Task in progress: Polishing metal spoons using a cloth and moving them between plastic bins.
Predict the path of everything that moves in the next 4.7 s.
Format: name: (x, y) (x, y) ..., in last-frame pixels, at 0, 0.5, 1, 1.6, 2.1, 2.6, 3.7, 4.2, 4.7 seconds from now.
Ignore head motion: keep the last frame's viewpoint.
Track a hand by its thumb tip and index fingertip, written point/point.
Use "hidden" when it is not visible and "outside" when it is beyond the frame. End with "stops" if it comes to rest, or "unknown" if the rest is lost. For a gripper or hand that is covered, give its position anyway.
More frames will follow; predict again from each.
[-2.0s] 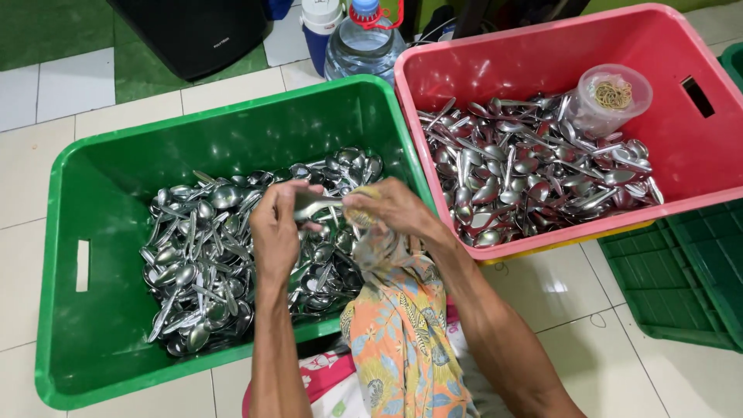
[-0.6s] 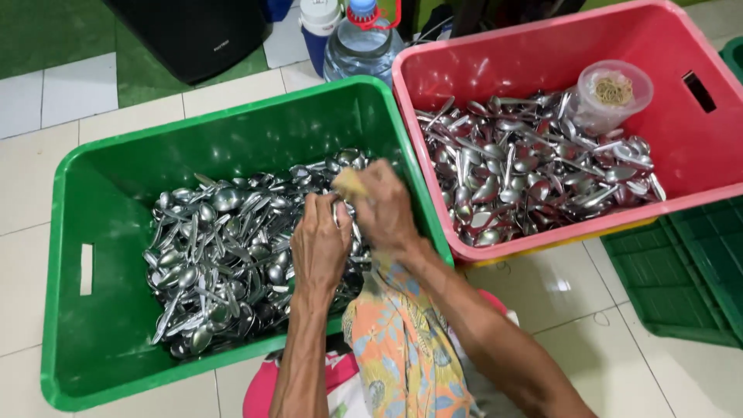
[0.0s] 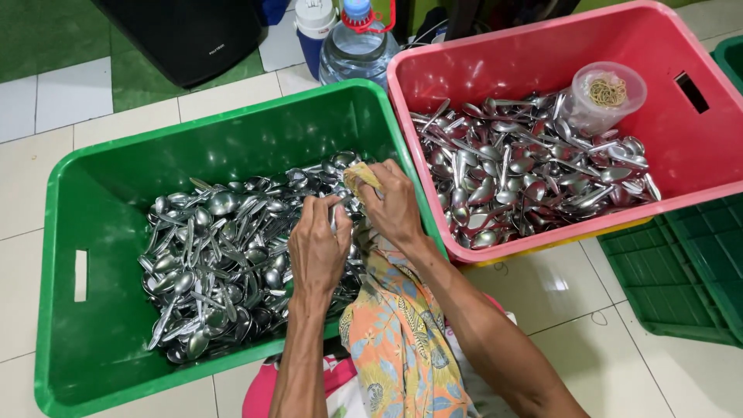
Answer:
orange floral cloth: (397, 316) (397, 308) (397, 305) (396, 300) (398, 299) (399, 315) (400, 333) (397, 318) (398, 319)
metal spoon: (334, 211) (337, 206) (337, 203) (336, 186) (369, 176) (366, 194) (332, 187) (329, 226) (333, 205)
left hand: (335, 205)/(337, 203) (334, 203)/(336, 202) (332, 204)/(336, 202) (315, 197)/(334, 194) (335, 186)/(335, 177) (392, 199)/(345, 164) (304, 196)/(338, 210) (325, 203)/(336, 208) (331, 216)/(344, 221)
right hand: (359, 183)/(358, 180) (370, 175)/(372, 178) (376, 173)/(375, 180) (383, 164)/(373, 168) (385, 155)/(389, 161) (375, 164)/(372, 166) (332, 208)/(331, 196) (370, 175)/(369, 163) (365, 175)/(366, 169)

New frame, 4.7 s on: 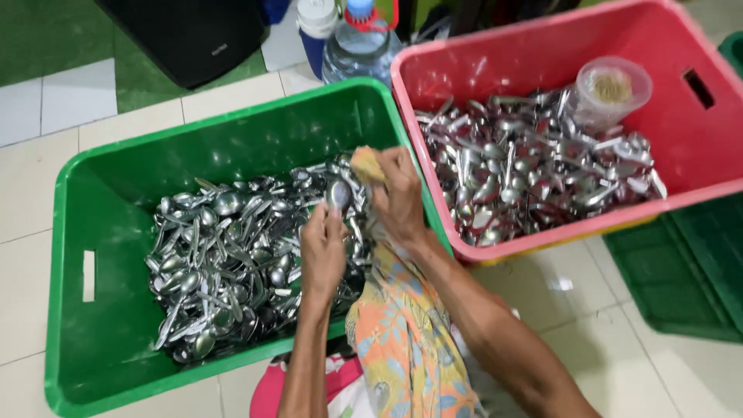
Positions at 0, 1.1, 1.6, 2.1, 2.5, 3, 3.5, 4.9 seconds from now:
orange floral cloth: (402, 316) (405, 315) (401, 319) (404, 329) (405, 328) (402, 309) (404, 317) (399, 300)
metal spoon: (336, 203) (389, 174) (357, 185) (344, 176) (338, 197) (352, 200) (342, 190) (332, 217)
left hand: (333, 213)/(347, 219) (405, 233)/(392, 234) (355, 204)/(368, 210) (327, 204)/(346, 211) (334, 208)/(350, 218) (331, 218)/(352, 227) (344, 192)/(338, 166) (325, 203)/(340, 218)
right hand: (368, 173)/(368, 166) (392, 148)/(391, 159) (358, 167)/(362, 185) (345, 197)/(340, 183) (351, 189)/(348, 186) (379, 160)/(374, 157) (350, 176)/(352, 198) (374, 150)/(369, 168)

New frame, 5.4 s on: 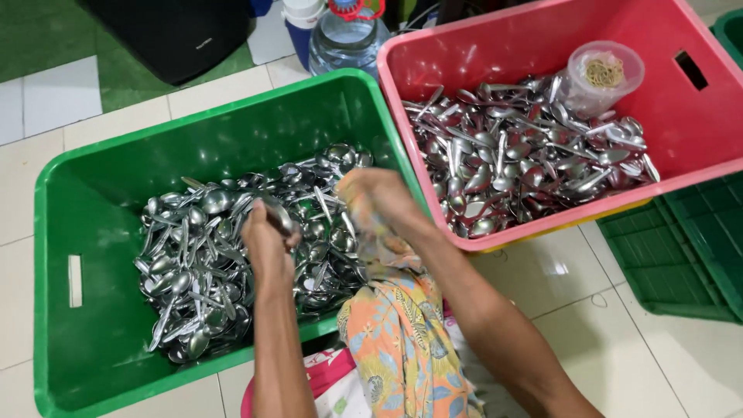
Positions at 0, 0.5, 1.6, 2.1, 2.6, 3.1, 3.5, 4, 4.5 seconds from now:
orange floral cloth: (395, 313) (382, 348) (392, 304) (394, 295) (399, 271) (397, 287) (396, 298) (402, 339) (399, 328)
metal spoon: hidden hidden hidden hidden hidden (283, 183) (293, 185) (323, 176) (339, 207)
left hand: (257, 202)/(270, 211) (322, 180)/(314, 168) (286, 197)/(274, 189) (295, 247)/(286, 255) (285, 245)/(277, 245) (279, 206)/(290, 215) (281, 210)/(297, 213) (316, 216)/(327, 217) (330, 217)/(343, 230)
right hand: (360, 184)/(349, 187) (331, 218)/(326, 230) (383, 174)/(383, 177) (416, 144)/(410, 153) (401, 144)/(399, 154) (378, 170)/(375, 162) (367, 167)/(365, 169) (333, 203)/(327, 205) (344, 182)/(341, 182)

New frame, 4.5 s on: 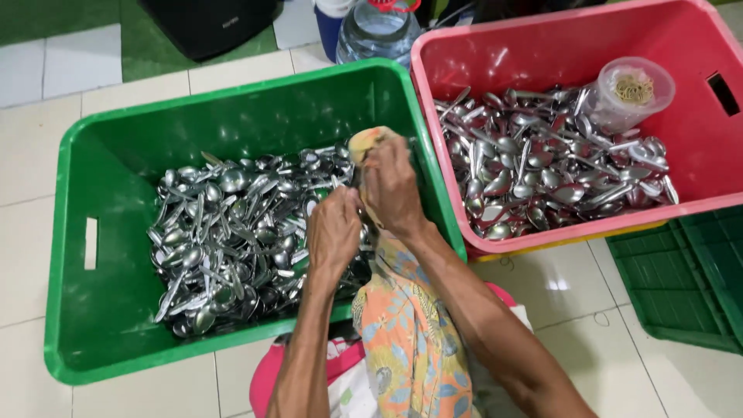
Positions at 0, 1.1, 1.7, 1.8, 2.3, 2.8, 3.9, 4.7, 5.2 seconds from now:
orange floral cloth: (406, 311) (403, 308) (410, 289) (409, 283) (416, 281) (420, 285) (409, 307) (412, 307) (409, 277)
metal spoon: (355, 183) (362, 178) (354, 177) (379, 167) (411, 105) (414, 107) (361, 138) (362, 188) (363, 169)
left hand: (344, 192)/(356, 208) (349, 194)/(363, 211) (360, 189)/(355, 192) (393, 199)/(363, 184) (419, 200)/(407, 213) (418, 192)/(409, 201) (326, 161)/(355, 178) (374, 194)/(362, 180) (372, 196)/(364, 185)
right hand: (364, 158)/(362, 157) (385, 148)/(383, 145) (377, 163)/(377, 152) (394, 141)/(395, 132) (410, 129)/(410, 121) (415, 130)/(410, 132) (363, 164)/(356, 162) (371, 160)/(360, 159) (409, 131)/(399, 134)

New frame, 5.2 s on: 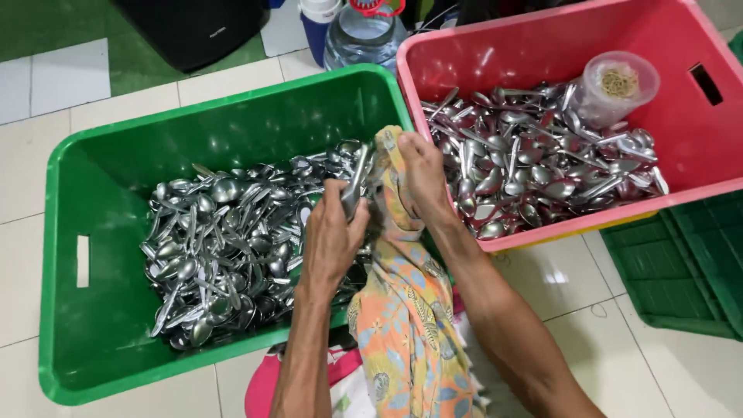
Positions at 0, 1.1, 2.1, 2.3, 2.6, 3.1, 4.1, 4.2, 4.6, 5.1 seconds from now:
orange floral cloth: (404, 288) (404, 287) (408, 296) (405, 298) (411, 290) (403, 315) (403, 334) (402, 332) (405, 286) (403, 313)
metal spoon: (356, 182) (326, 173) (368, 177) (380, 190) (346, 170) (361, 187) (357, 167) (358, 169) (361, 177) (375, 195)
left hand: (365, 209)/(358, 198) (331, 179)/(329, 171) (350, 180)/(335, 166) (359, 198)/(359, 201) (342, 188)/(353, 182) (359, 207)/(368, 208) (341, 199)/(350, 192) (345, 200)/(355, 196) (343, 200)/(353, 195) (343, 172)/(340, 164)
right hand: (400, 144)/(391, 148) (395, 150)/(391, 155) (393, 156)/(389, 161) (402, 163)/(393, 166) (413, 150)/(393, 140) (369, 163)/(367, 168) (340, 188)/(340, 180) (350, 174)/(353, 171) (427, 136)/(422, 138) (358, 180)/(367, 199)

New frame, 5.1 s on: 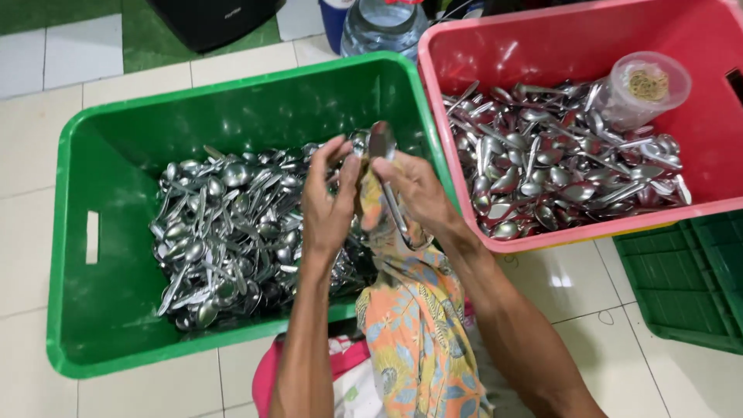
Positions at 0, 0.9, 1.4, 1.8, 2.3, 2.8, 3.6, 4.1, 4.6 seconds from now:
orange floral cloth: (412, 302) (409, 324) (410, 315) (405, 318) (407, 326) (403, 314) (402, 329) (388, 335) (393, 287)
metal spoon: (387, 180) (290, 199) (334, 172) (320, 182) (299, 198) (312, 183) (289, 188) (417, 129) (530, 151)
left hand: (355, 155)/(351, 147) (249, 153)/(277, 152) (312, 166)/(313, 160) (310, 168)/(315, 159) (263, 167)/(278, 157) (262, 155)/(281, 153) (246, 169)/(260, 176) (358, 111)/(361, 107) (354, 167)/(362, 179)
right hand: (370, 164)/(378, 184) (331, 228)/(320, 214) (378, 159)/(370, 146) (335, 186)/(340, 190) (328, 230)/(326, 218) (353, 178)/(344, 188) (329, 225)/(317, 213) (340, 232)/(336, 225) (375, 177)/(364, 153)

